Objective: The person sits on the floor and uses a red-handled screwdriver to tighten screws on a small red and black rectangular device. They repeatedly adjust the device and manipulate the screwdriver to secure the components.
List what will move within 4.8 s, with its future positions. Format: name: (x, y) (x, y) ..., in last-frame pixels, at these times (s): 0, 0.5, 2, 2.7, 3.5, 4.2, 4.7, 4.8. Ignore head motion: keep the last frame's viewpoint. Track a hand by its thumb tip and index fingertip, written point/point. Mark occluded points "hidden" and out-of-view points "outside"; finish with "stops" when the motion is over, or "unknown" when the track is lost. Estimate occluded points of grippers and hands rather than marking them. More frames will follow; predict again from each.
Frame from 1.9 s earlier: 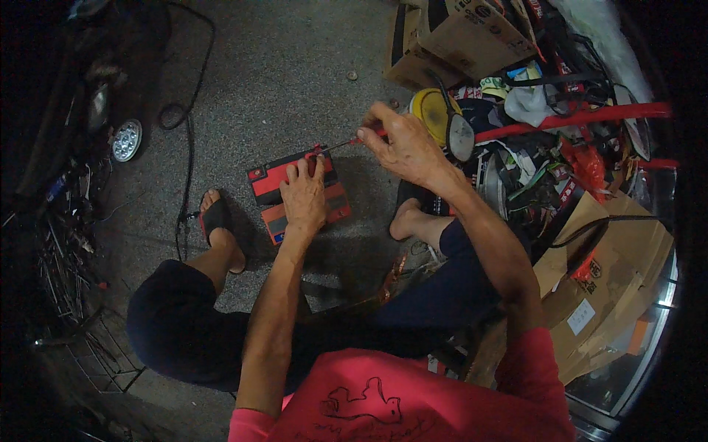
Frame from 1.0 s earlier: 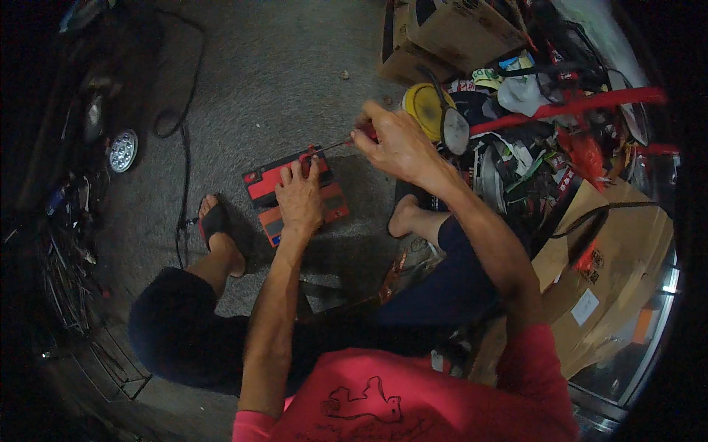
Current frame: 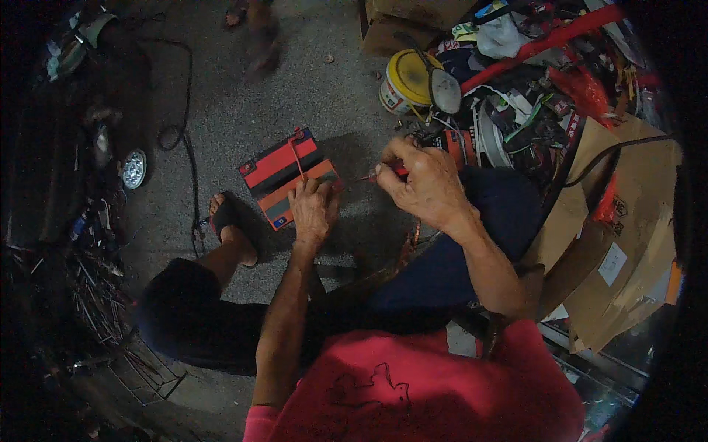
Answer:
red-handled screwdriver: (374, 176) (375, 175) (352, 178) (360, 178) (351, 184) (345, 181) (355, 171) (358, 171)
right hand: (380, 169)/(391, 162) (364, 176)/(375, 170) (354, 183)/(361, 171) (358, 182)/(359, 171) (354, 191)/(358, 175) (347, 178)/(357, 165) (357, 181)/(366, 165) (356, 175)/(364, 161)

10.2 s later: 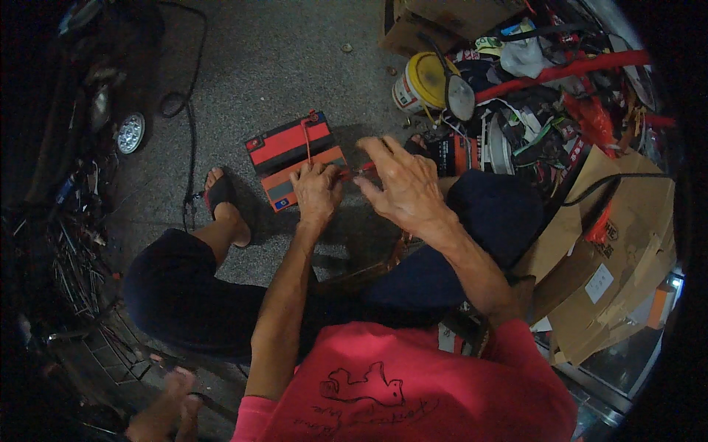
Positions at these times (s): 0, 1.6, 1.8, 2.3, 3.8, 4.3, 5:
red-handled screwdriver: (364, 169) (350, 81) (352, 82) (340, 84) (317, 95) (325, 92) (329, 96)
short red jumper wire: (309, 152) (304, 128) (306, 127) (304, 125) (304, 126) (308, 126) (314, 165)
left hand: (339, 182)/(336, 170) (311, 158)/(314, 129) (312, 158)/(314, 125) (314, 155)/(312, 124) (315, 155)/(311, 123) (315, 153)/(305, 136) (307, 133)/(295, 132)
right hand: (366, 174)/(367, 150) (346, 79)/(352, 65) (349, 81)/(355, 67) (336, 87)/(341, 73) (316, 90)/(321, 80) (328, 84)/(333, 74) (337, 92)/(339, 74)

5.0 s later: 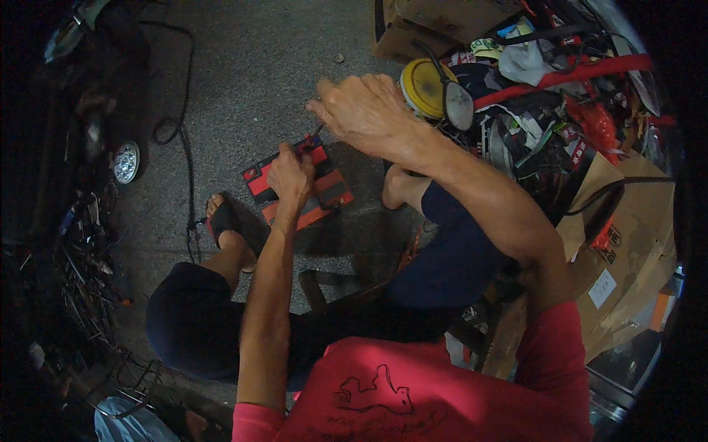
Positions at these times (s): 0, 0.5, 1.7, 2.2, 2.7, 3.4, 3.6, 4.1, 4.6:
red-handled screwdriver: (322, 124) (320, 124) (320, 118) (320, 126) (322, 126) (320, 118) (323, 120) (329, 115) (329, 110)
short red jumper wire: (313, 188) (314, 187) (296, 192) (305, 183) (304, 182) (303, 182) stops
left hand: (303, 155)/(291, 155) (307, 168)/(294, 166) (302, 152)/(296, 139) stops
right hand: (331, 120)/(331, 100) (323, 114)/(328, 97) (327, 115)/(331, 102) (321, 122)/(330, 100) (327, 124)/(334, 99) (322, 116)/(328, 98) (330, 119)/(332, 93) (323, 102)/(334, 86) (331, 109)/(336, 96)

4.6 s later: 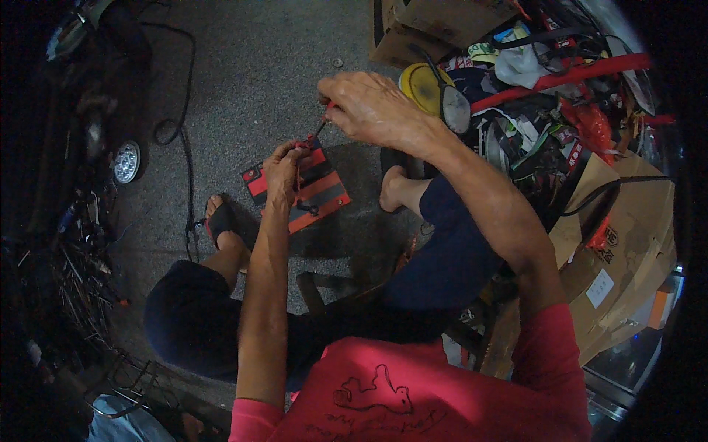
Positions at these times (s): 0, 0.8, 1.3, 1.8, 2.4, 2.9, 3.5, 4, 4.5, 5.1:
red-handled screwdriver: (329, 113) (329, 128) (337, 122) (334, 117) (331, 120) (328, 122) (323, 123) (315, 132) (325, 121) (324, 122)
short red jumper wire: (299, 180) (286, 201) (285, 200) (286, 212) (289, 215) hidden hidden hidden (193, 209) (233, 264)
left hand: (298, 149)/(299, 140) (295, 160)/(292, 155) (288, 161)/(286, 160) (295, 168)/(292, 154) (299, 171)/(300, 143) (302, 172)/(304, 145) (302, 172)/(303, 146) (304, 176)/(299, 150) (276, 194)/(277, 179) (285, 281)/(288, 275)
right hand: (330, 111)/(336, 99) (332, 134)/(339, 119) (338, 131)/(337, 112) (340, 110)/(349, 98) (335, 118)/(343, 106) (330, 122)/(337, 110) (331, 125)/(328, 111) (309, 116)/(312, 102) (320, 109)/(320, 93) (323, 113)/(337, 99)

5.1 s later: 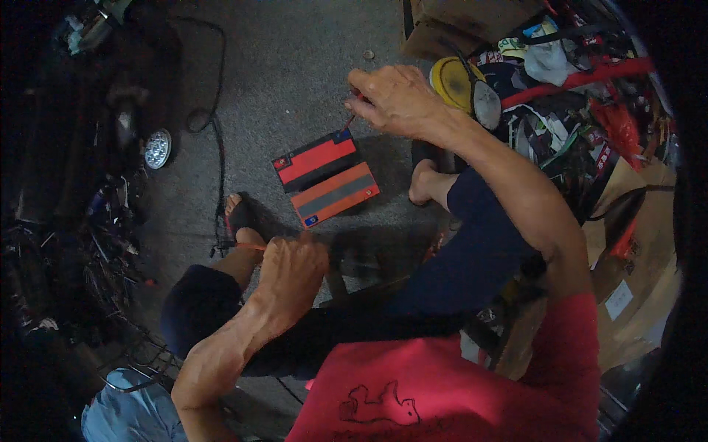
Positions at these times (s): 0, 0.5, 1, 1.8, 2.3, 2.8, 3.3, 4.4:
short red jumper wire: (259, 249) (271, 250) (273, 248) (262, 246) (259, 257) (261, 274) (266, 267) (270, 262)
left hand: (309, 267)/(313, 261) (318, 272)/(321, 264) (321, 274)/(323, 264) (310, 269)/(315, 257) (311, 265)/(318, 252) (325, 259)/(330, 247) (329, 262)/(337, 249) (325, 262)/(333, 253)
right hand: (352, 104)/(366, 90) (349, 123)/(361, 106) (354, 122)/(356, 98) (348, 112)/(356, 94) (350, 115)/(354, 94) (345, 118)/(352, 97) (348, 119)/(347, 98) (345, 118)/(347, 94)

